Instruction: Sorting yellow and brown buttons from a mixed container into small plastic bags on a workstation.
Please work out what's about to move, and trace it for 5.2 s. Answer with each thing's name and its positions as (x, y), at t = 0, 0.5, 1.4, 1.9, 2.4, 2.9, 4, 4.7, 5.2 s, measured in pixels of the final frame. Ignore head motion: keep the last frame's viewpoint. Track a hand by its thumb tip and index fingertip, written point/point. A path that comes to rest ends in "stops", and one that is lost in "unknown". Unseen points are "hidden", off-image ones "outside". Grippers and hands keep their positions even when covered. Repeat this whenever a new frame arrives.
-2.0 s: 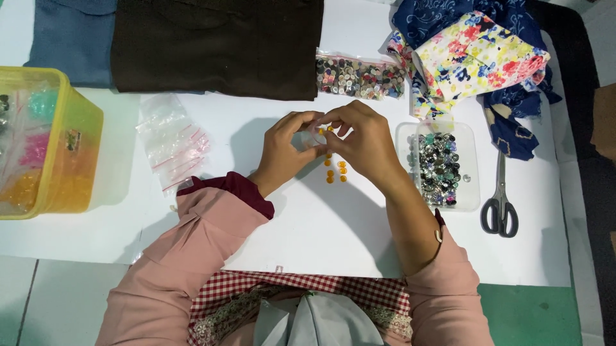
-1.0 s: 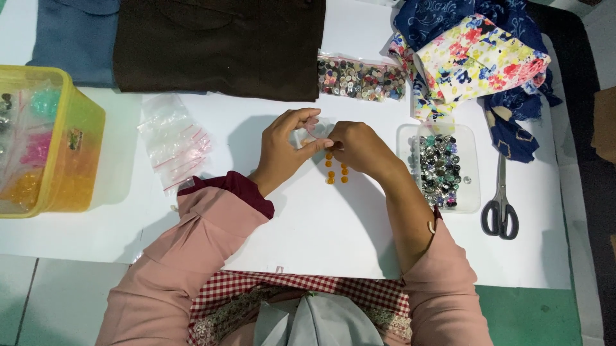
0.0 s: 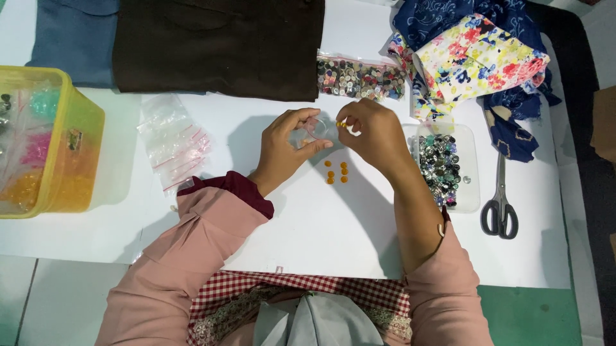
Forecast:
yellow buttons: (328, 163) (328, 163) (329, 164) (343, 132) (327, 130) hidden hidden hidden hidden
yellow buttons: (345, 176) (345, 176) (345, 176) (345, 176) (345, 176) (345, 176) (341, 176) (321, 130) hidden
right hand: (343, 130)/(339, 119) (320, 130)/(317, 116) (339, 162)/(338, 161) (340, 139)/(341, 127) (328, 137)/(320, 124) (340, 130)/(338, 123) (350, 181)/(342, 177) (321, 133)/(323, 125) (340, 135)/(343, 127)

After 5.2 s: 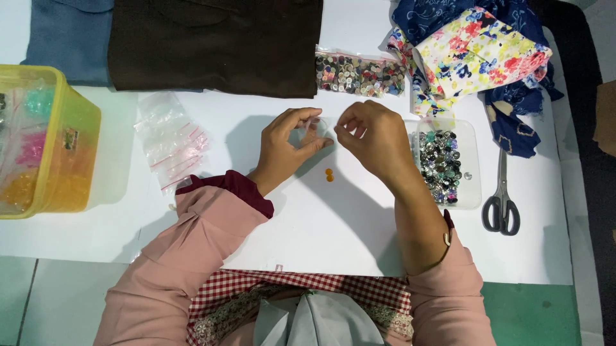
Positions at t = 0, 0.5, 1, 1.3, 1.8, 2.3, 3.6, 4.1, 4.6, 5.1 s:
small clear plastic bag: (315, 133) (312, 131) (314, 130) (312, 133) (313, 132) (313, 131) outside outside outside (2, 183)
yellow buttons: (329, 175) (327, 172) (343, 111) (321, 121) hidden hidden hidden hidden hidden hidden
left hand: (330, 140)/(319, 112) (329, 139)/(317, 110) (330, 140)/(320, 111) (332, 143)/(319, 112) (331, 143)/(321, 105) (325, 134)/(325, 103) outside outside outside outside
right hand: (339, 132)/(341, 124) (331, 179)/(325, 170) (342, 116)/(343, 106) (319, 123)/(322, 113) (341, 129)/(325, 120) (325, 129)/(322, 125) outside (1, 165)/outside (20, 192)/(11, 191) (19, 190)/(8, 187)

